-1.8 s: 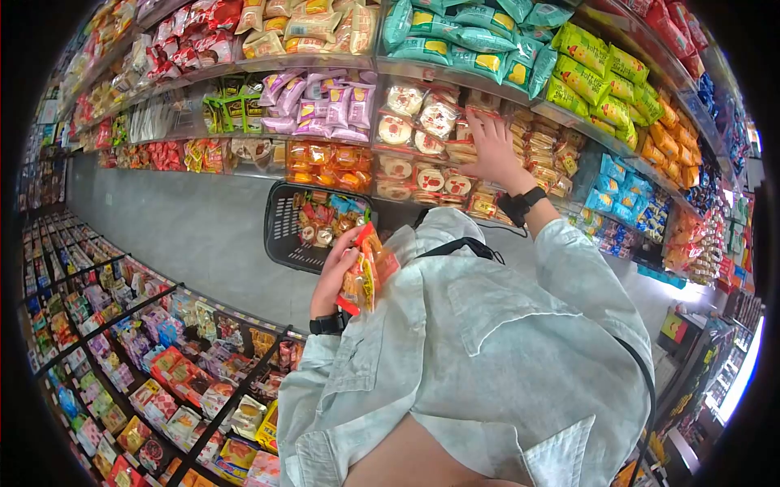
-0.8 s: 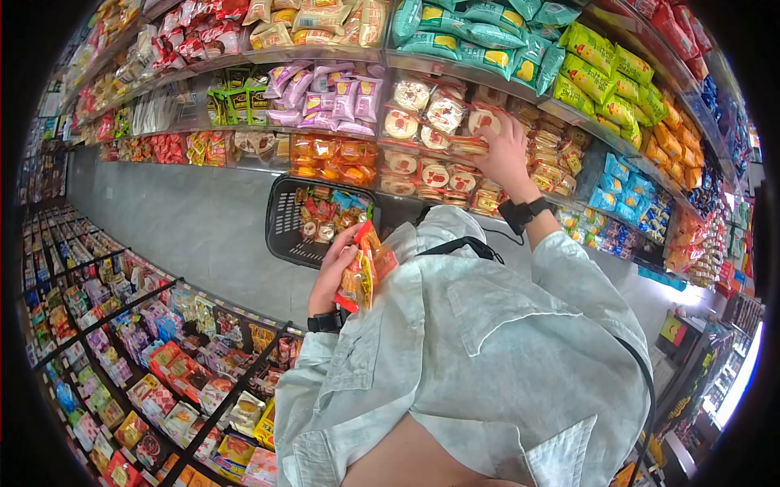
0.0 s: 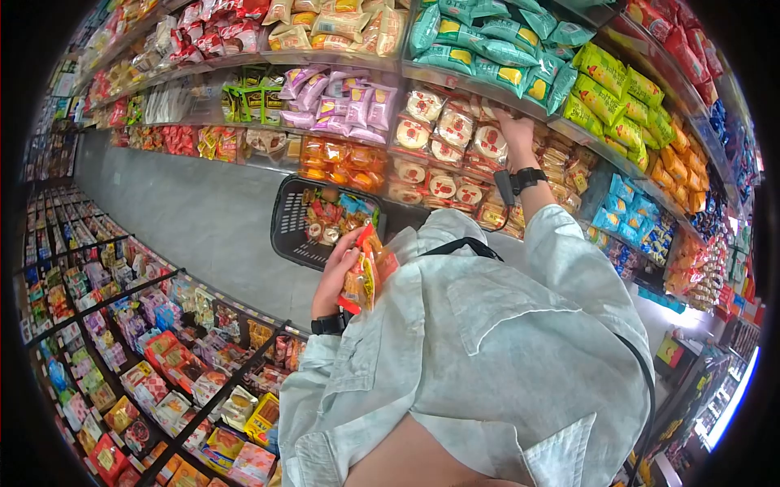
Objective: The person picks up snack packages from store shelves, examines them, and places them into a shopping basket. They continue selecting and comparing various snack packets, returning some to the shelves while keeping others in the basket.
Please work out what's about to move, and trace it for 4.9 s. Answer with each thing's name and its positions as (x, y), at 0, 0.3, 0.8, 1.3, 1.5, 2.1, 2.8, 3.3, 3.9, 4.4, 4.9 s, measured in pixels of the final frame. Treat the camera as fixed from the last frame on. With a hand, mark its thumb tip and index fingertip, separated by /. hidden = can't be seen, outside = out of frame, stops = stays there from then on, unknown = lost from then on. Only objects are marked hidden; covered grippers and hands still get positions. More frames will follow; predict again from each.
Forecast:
orange snack packet with black label: hidden hidden hidden hidden hidden hidden (393, 298) (439, 360) (419, 417) (331, 430) (281, 411)
clear red and yellow snack packets: (366, 269) (364, 268) (361, 267) (359, 265) (358, 267) (346, 278) (378, 329) (416, 372) (409, 423) (341, 433) (291, 415)
left hand: (357, 249)/(362, 229) (354, 247)/(359, 228) (351, 246)/(357, 228) (350, 244)/(357, 226) (348, 246)/(356, 227) (337, 259)/(342, 240) (386, 307)/(397, 287) (422, 361)/(427, 332) (410, 415)/(399, 384) (334, 428)/(335, 412) (283, 413)/(281, 399)
right hand: (493, 108)/(509, 106) (491, 113)/(524, 104) (501, 117)/(510, 118) (475, 128)/(478, 116) (459, 138)/(465, 121) (446, 164)/(449, 141) (407, 311)/(409, 294) (442, 356)/(439, 339) (422, 413)/(416, 392) (348, 426)/(336, 409) (293, 402)/(286, 391)

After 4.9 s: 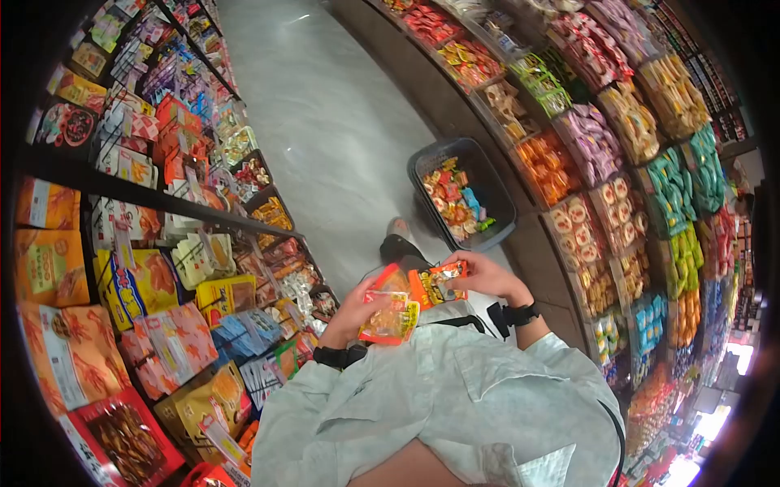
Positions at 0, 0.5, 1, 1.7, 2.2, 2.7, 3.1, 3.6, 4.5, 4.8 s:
orange snack packet with black label: (439, 284) (396, 133) (405, 74) outside outside outside stops
clear red and yellow snack packets: (389, 309) (366, 204) (364, 109) (309, 27) outside outside outside outside outside outside
left hand: (390, 297)/(389, 280) (363, 185)/(359, 184) (365, 97)/(365, 99) (310, 18)/(314, 24) outside outside outside outside outside outside
right hand: (449, 286)/(443, 269) (401, 132)/(398, 137) (413, 72)/(409, 77) outside/(362, 0) outside outside outside outside outside outside

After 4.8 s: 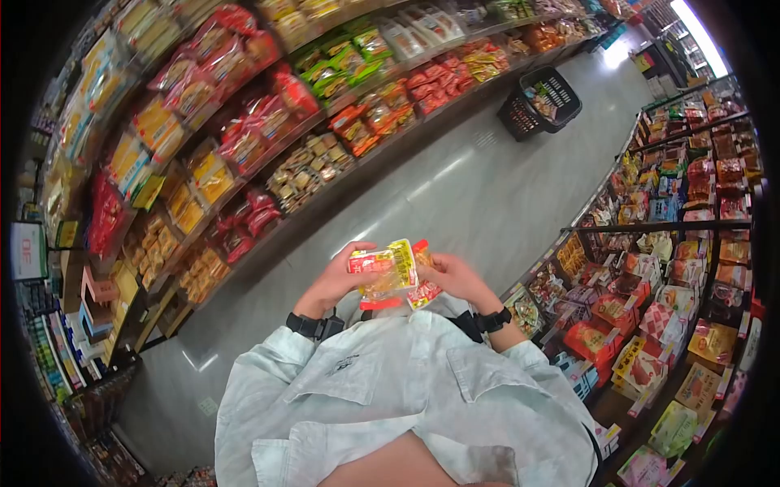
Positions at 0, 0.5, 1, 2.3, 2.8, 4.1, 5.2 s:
clear red and yellow snack packets: (390, 273) (494, 267) (534, 178) (582, 93) (565, 68) (556, 56) (473, 58)
left hand: (377, 277)/(376, 249) (511, 237)/(511, 244) (547, 153)/(545, 162) (479, 53)/(481, 60) (539, 46)/(540, 53) (540, 32)/(537, 38) (479, 48)/(470, 53)
right hand: (419, 269)/(415, 268) (526, 267)/(520, 255) (566, 194)/(563, 186) (588, 80)/(582, 84) (570, 57)/(565, 59) (566, 47)/(558, 42) (570, 52)/(566, 52)

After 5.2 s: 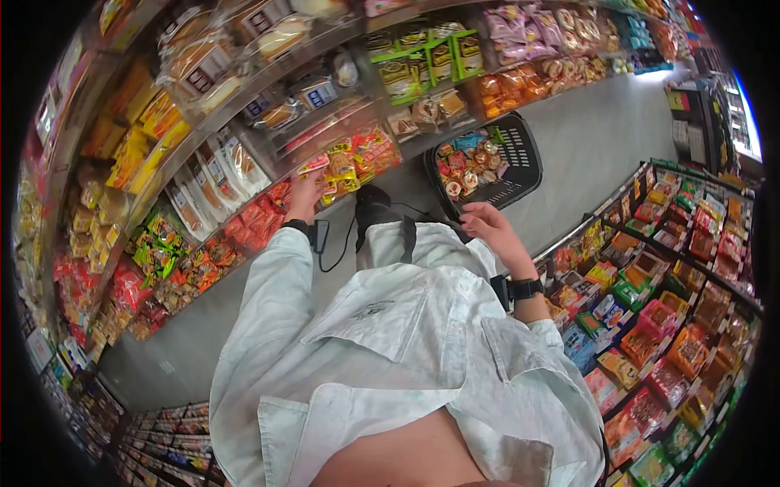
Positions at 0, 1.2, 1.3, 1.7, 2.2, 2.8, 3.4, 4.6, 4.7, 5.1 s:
left hand: (316, 169)/(311, 166) (442, 183)/(439, 185) (438, 182)/(436, 182) (413, 276)/(412, 276) (487, 314)/(485, 315) (484, 268)/(486, 271) (502, 267)/(501, 268) (514, 235)/(504, 239) stops
right hand: (471, 218)/(465, 209) (551, 258)/(548, 257) (551, 257)/(549, 256) (566, 213)/(564, 214) (576, 191)/(573, 191) (595, 228)/(591, 228) (574, 180)/(570, 179) (496, 165)/(485, 143) (496, 166)/(485, 143) (497, 173)/(491, 158)

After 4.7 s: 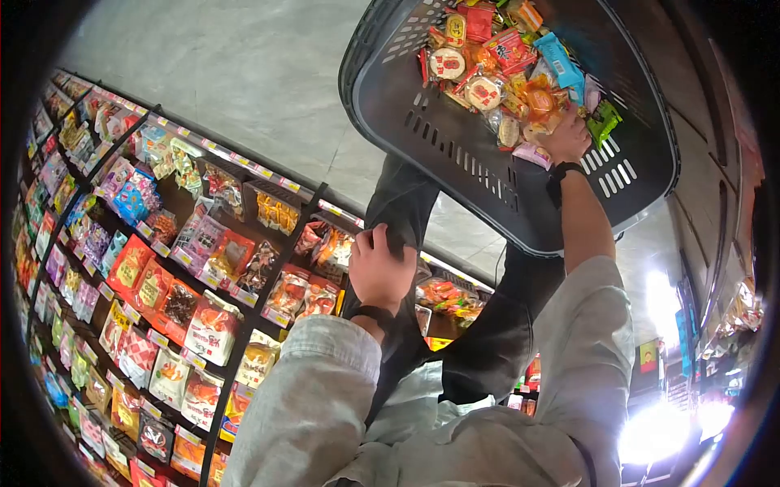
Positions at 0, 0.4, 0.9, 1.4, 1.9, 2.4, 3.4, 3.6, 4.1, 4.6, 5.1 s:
pair of clear red-edged rice cracker packs: (505, 128) (505, 128) (514, 138) (505, 130) (498, 133) (507, 114) (500, 130) (496, 123) (508, 119) (532, 148) (518, 109)
right hand: (538, 138)/(575, 103) (526, 146)/(549, 123) (514, 135)/(516, 130) (508, 123)/(507, 124) (506, 125)/(508, 111) (509, 128)/(513, 98) (499, 130)/(509, 101) (492, 123)/(504, 95) (505, 119)/(523, 101) (530, 149)/(545, 128) (510, 105)/(536, 88)

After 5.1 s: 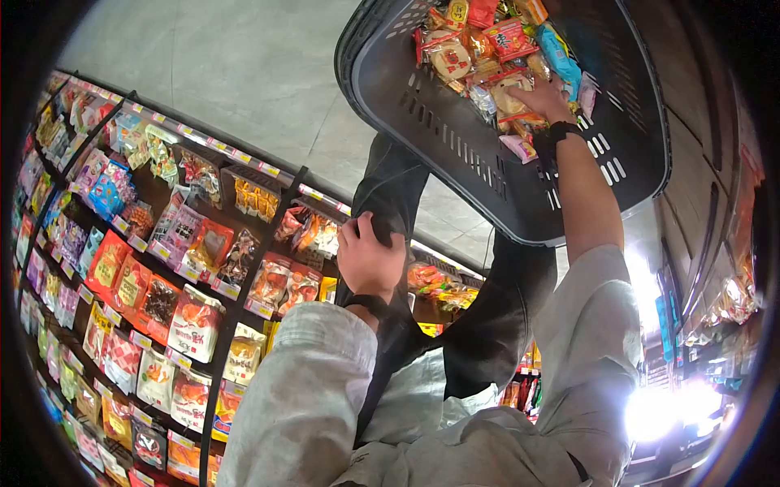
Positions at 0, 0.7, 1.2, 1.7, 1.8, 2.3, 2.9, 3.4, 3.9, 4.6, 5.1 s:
pair of clear red-edged rice cracker packs: (513, 96) (540, 156) outside outside outside outside (656, 466) (680, 452) (664, 446) (624, 471) outside
small yellow wrapped snack: hidden hidden outside outside outside (650, 470) hidden hidden hidden hidden hidden
left hand: (390, 234)/(369, 215) (397, 230)/(375, 209) (394, 276)/(388, 249) outside outside (636, 476)/(653, 468) unknown
right hand: (507, 92)/(532, 76) (544, 160)/(572, 128) outside outside outside outside/(577, 481) (653, 470)/(666, 455) (677, 458)/(687, 443) (666, 450)/(672, 439) (627, 476)/(630, 467) outside

